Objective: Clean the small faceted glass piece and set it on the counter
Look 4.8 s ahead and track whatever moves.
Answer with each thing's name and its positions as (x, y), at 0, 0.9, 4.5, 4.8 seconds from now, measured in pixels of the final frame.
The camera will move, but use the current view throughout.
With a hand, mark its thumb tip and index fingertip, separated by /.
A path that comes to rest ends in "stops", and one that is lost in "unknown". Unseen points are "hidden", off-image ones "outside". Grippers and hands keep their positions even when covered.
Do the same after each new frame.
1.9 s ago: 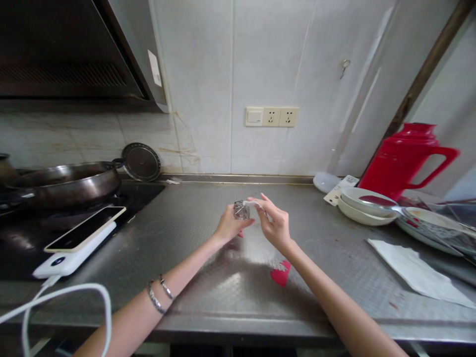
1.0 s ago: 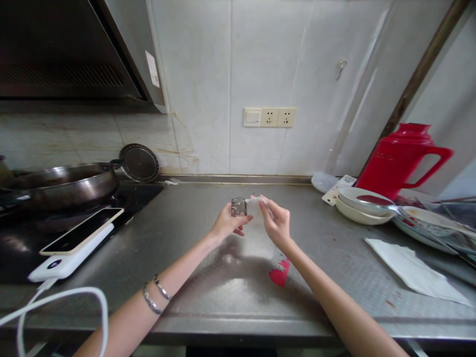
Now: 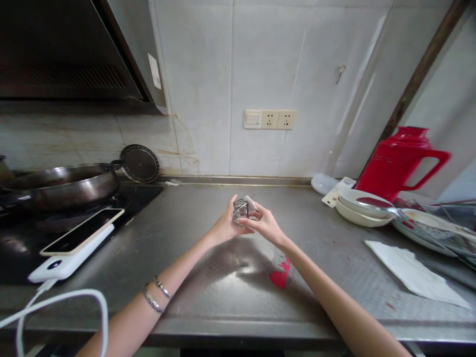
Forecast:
small faceted glass piece: (242, 210) (246, 219) hidden (248, 220)
small white wipe: (250, 203) (249, 204) (260, 212) (259, 208)
left hand: (253, 233)/(238, 194) (255, 237)/(245, 204) unknown
right hand: (240, 220)/(240, 202) (252, 208)/(245, 209) (264, 219)/(254, 213) (264, 213)/(253, 212)

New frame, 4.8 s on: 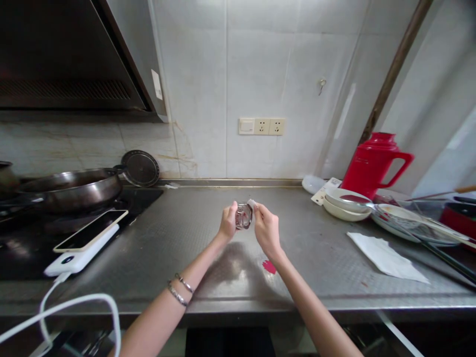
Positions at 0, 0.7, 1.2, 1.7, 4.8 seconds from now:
small faceted glass piece: (243, 215) (241, 214) (243, 209) (237, 208) (236, 214)
small white wipe: (252, 203) (240, 207) (237, 219) (241, 218) (240, 213)
right hand: (256, 207)/(248, 207) (251, 217)/(237, 204) (250, 227)/(235, 221) (256, 230)/(240, 223) (249, 224)/(237, 214)

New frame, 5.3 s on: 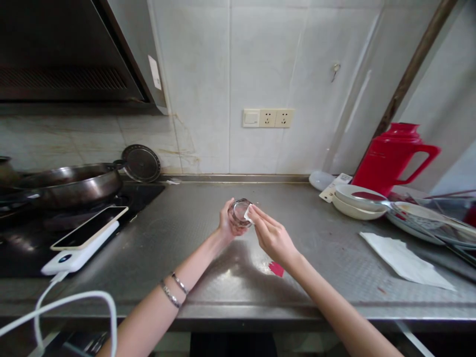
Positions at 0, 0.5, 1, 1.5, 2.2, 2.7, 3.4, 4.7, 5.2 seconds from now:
small white wipe: (248, 213) (270, 206) (258, 198) (261, 199) (261, 203) (259, 202) (257, 201) (251, 197) (254, 200)
left hand: (233, 197)/(248, 209) (239, 197)/(250, 209) (256, 222)/(240, 193) (259, 226)/(240, 195) (255, 216)/(233, 195) (259, 220)/(250, 207) (258, 220)/(249, 209) (254, 214)/(239, 200) (257, 221)/(245, 203)
right hand: (258, 228)/(244, 213) (274, 212)/(265, 208) (262, 197)/(259, 204) (251, 204)/(243, 203) (252, 201)/(248, 198) (256, 201)/(248, 200) (257, 200)/(248, 198) (252, 198)/(247, 195) (255, 201)/(246, 200)

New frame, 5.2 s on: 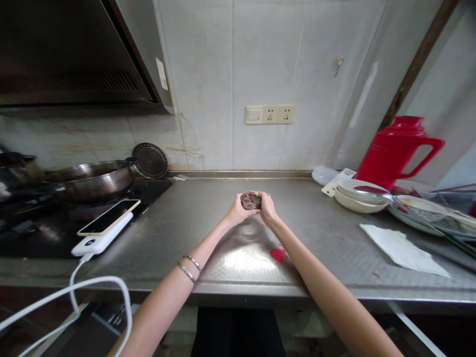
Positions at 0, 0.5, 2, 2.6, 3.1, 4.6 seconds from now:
left hand: (260, 213)/(248, 196) (257, 203)/(242, 192) (258, 209)/(243, 195) stops

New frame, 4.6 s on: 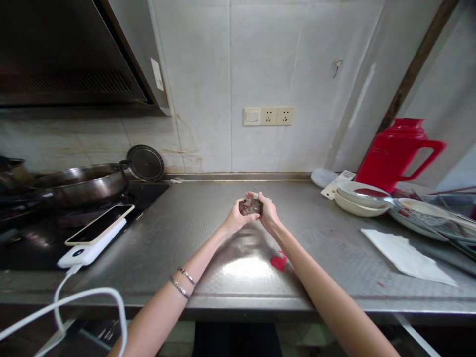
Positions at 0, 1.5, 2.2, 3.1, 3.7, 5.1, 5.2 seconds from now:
small faceted glass piece: (251, 206) (243, 201) (249, 206) (250, 207) (241, 200) stops
left hand: (259, 216)/(250, 201) (254, 209)/(241, 196) (259, 218)/(245, 202) (257, 221)/(250, 204) (254, 210)/(235, 196) (250, 207)/(235, 198) (248, 207)/(234, 197)

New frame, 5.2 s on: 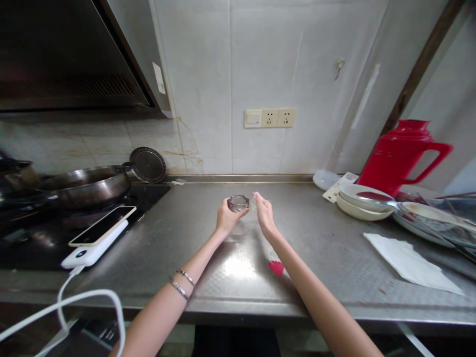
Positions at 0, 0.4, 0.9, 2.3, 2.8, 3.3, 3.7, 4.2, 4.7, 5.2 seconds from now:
small faceted glass piece: (238, 203) (235, 200) (237, 202) (327, 214) (328, 218) (330, 219) (328, 220) (328, 220) (328, 221) (325, 224)
small white wipe: (251, 203) (248, 219) (246, 223) stops
left hand: (248, 210)/(234, 200) (244, 209)/(233, 195) (244, 210)/(234, 196) (329, 230)/(321, 213) (330, 233)/(321, 218) (330, 233)/(322, 220) (329, 234)/(322, 220) (329, 234)/(321, 220) (329, 236)/(319, 219) (279, 216)/(270, 199)

